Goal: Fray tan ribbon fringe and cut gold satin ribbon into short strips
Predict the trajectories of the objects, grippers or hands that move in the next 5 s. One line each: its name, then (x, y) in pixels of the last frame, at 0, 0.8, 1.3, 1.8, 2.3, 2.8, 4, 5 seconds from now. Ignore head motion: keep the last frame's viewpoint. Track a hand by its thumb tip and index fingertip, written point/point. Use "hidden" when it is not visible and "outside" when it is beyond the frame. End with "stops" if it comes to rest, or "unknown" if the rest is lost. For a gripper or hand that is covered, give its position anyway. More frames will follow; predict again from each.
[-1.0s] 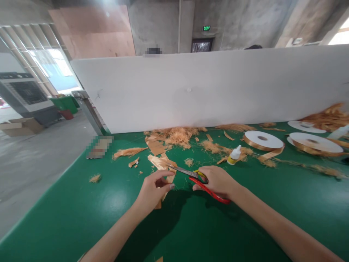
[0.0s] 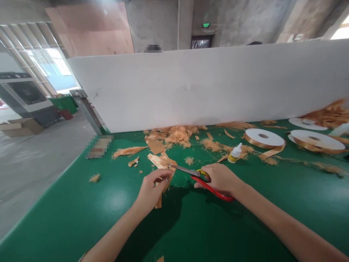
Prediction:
red and yellow scissors: (202, 178) (201, 180) (200, 183) (199, 183) (201, 185) (198, 181) hidden (194, 188)
gold satin ribbon strip: (168, 182) (166, 175) (162, 177) (162, 190) (163, 191) (162, 191) (156, 190) (158, 195)
left hand: (167, 178)/(173, 174) (167, 175)/(166, 172) (171, 181)/(168, 166) (169, 183)/(172, 172) (169, 184)/(174, 173) (168, 183)/(172, 171) (166, 173)/(157, 169) (169, 181)/(161, 170)
right hand: (193, 185)/(210, 182) (192, 186)/(208, 183) (192, 191)/(204, 184) (192, 188)/(201, 183) (197, 187)/(207, 186) (196, 184)/(202, 183) unknown

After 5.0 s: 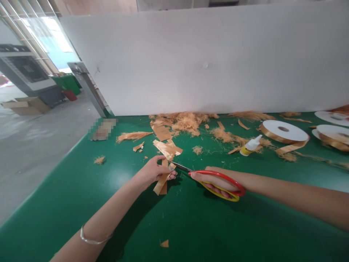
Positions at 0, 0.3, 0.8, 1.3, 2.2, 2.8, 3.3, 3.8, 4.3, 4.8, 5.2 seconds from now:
red and yellow scissors: (203, 178) (204, 177) (205, 178) (205, 178) (207, 179) (213, 177) (313, 186) (347, 179) outside stops
gold satin ribbon strip: (162, 181) (162, 181) (163, 181) (163, 181) (163, 181) (163, 181) (164, 180) (161, 181) (156, 174) (156, 178) (155, 178)
small gold ribbon offcut: hidden hidden hidden hidden hidden hidden (173, 163) (173, 162) (172, 164) (186, 163) (193, 160)
left hand: (175, 168)/(166, 156) (175, 167)/(165, 157) (174, 167)/(166, 158) (174, 167)/(167, 158) (174, 167)/(167, 157) (175, 167)/(167, 158) (174, 165)/(168, 159) (171, 165)/(166, 161) (159, 158)/(152, 157) (164, 161)/(156, 158) (164, 160)/(156, 158)
right hand: (192, 175)/(212, 187) (194, 175)/(214, 188) (194, 177)/(215, 189) (193, 177)/(214, 189) (193, 181)/(220, 190) (200, 182)/(224, 187) (316, 181)/(313, 184) (328, 178)/(332, 180) (179, 170)/(176, 154) (195, 177)/(188, 161) (192, 180)/(189, 159)

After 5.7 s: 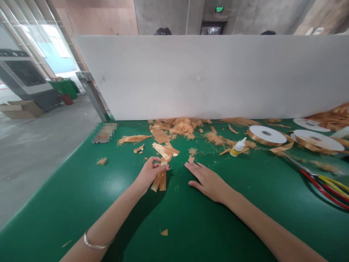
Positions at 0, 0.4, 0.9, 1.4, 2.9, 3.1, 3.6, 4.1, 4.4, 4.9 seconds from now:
gold satin ribbon strip: (156, 180) (157, 180) (157, 180) (157, 179) (158, 179) (158, 177) (162, 176) (162, 176) (162, 176) (158, 179)
small gold ribbon offcut: (191, 159) (198, 154) (198, 154) hidden hidden hidden hidden hidden hidden hidden
left hand: (168, 165)/(160, 162) (167, 164)/(160, 161) (167, 163)/(160, 161) (166, 163)/(159, 161) (162, 170)/(159, 154) (159, 171)/(156, 153) (161, 164)/(155, 150) (162, 170)/(157, 156) (158, 162)/(157, 152) (161, 173)/(159, 160)
right hand: (187, 183)/(183, 166) (206, 169)/(208, 154) (207, 195)/(202, 172) (193, 155)/(197, 145) (190, 172)/(185, 162) (190, 169)/(184, 164) (191, 168)/(187, 166) (189, 171)/(185, 170) (182, 161)/(177, 162) (164, 160)/(167, 163)

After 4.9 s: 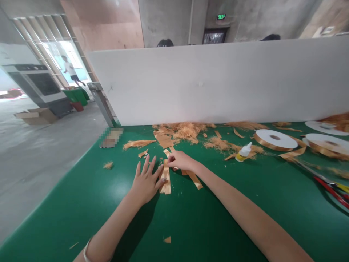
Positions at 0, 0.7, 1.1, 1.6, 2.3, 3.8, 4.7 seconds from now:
gold satin ribbon strip: (167, 182) (167, 182) (167, 182) (167, 182) hidden (171, 187) (179, 170)
gold satin ribbon strip: hidden (173, 170) (175, 166) (172, 181) (175, 177) (179, 182) (177, 173)
left hand: (165, 178)/(164, 165) (166, 178)/(165, 165) (165, 177)/(164, 163) (165, 178)/(163, 164) (177, 188)/(176, 168) (177, 177)/(171, 170) (179, 163)/(176, 152)
right hand: (168, 165)/(171, 167) (172, 161)/(174, 156) (174, 155)/(175, 150) (171, 168)/(173, 160) (174, 169)/(168, 158) (179, 169)/(178, 161) (176, 157)/(177, 158)

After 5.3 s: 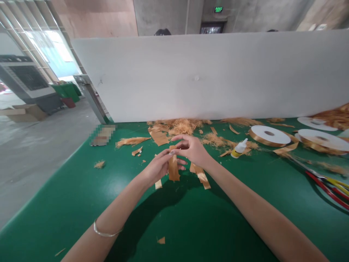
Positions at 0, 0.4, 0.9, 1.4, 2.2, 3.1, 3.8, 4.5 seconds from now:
gold satin ribbon strip: (172, 167) (156, 139) (144, 144) (161, 153) (166, 158) (170, 160) (167, 165) (166, 165)
gold satin ribbon strip: (176, 168) (171, 171) (172, 160) (165, 158) (169, 164) (169, 164) (167, 169) (166, 170)
left hand: (176, 152)/(180, 152) (157, 144)/(159, 147) (149, 142)/(149, 145) (163, 144)/(166, 153) (174, 154)/(174, 158) (177, 156)/(177, 164) (174, 156)/(170, 164) (174, 156)/(168, 165)
right hand: (172, 150)/(171, 142) (168, 155)/(169, 151) (169, 161)/(173, 159) (160, 162)/(167, 148) (168, 150)/(171, 153) (168, 150)/(174, 144) (191, 159)/(190, 154) (197, 164)/(198, 161)

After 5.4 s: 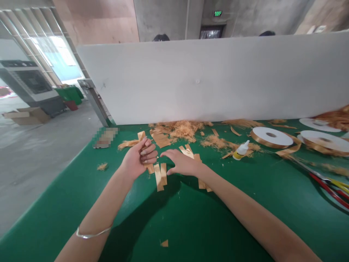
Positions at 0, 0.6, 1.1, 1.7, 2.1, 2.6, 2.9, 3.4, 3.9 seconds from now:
gold satin ribbon strip: (145, 149) (165, 158) (171, 160) (159, 153) (170, 164) (148, 149) (153, 151) (156, 153) (155, 153)
gold satin ribbon strip: (146, 153) (165, 162) (171, 163) (160, 156) (169, 167) (149, 152) (154, 154) (156, 156) (155, 156)
gold satin ribbon strip: (198, 163) (196, 166) (197, 172) (196, 171) (199, 169) (173, 176) stops
gold satin ribbon strip: (207, 184) (207, 184) (207, 184) (207, 184) (207, 184) (207, 184) (199, 171) (187, 177) (177, 175)
left hand: (148, 137)/(145, 147) (170, 144)/(168, 154) (176, 147)/(175, 157) (164, 142)/(162, 150) (177, 152)/(174, 160) (154, 136)/(152, 144) (160, 140)/(158, 147) (163, 142)/(161, 149) (162, 143)/(159, 149)
right hand: (167, 173)/(161, 159) (199, 175)/(200, 163) (197, 170)/(197, 163) (189, 166)/(188, 158) (204, 179)/(207, 172) (176, 169)/(174, 159) (201, 175)/(205, 167) (189, 179)/(189, 170) (201, 167)/(199, 158)

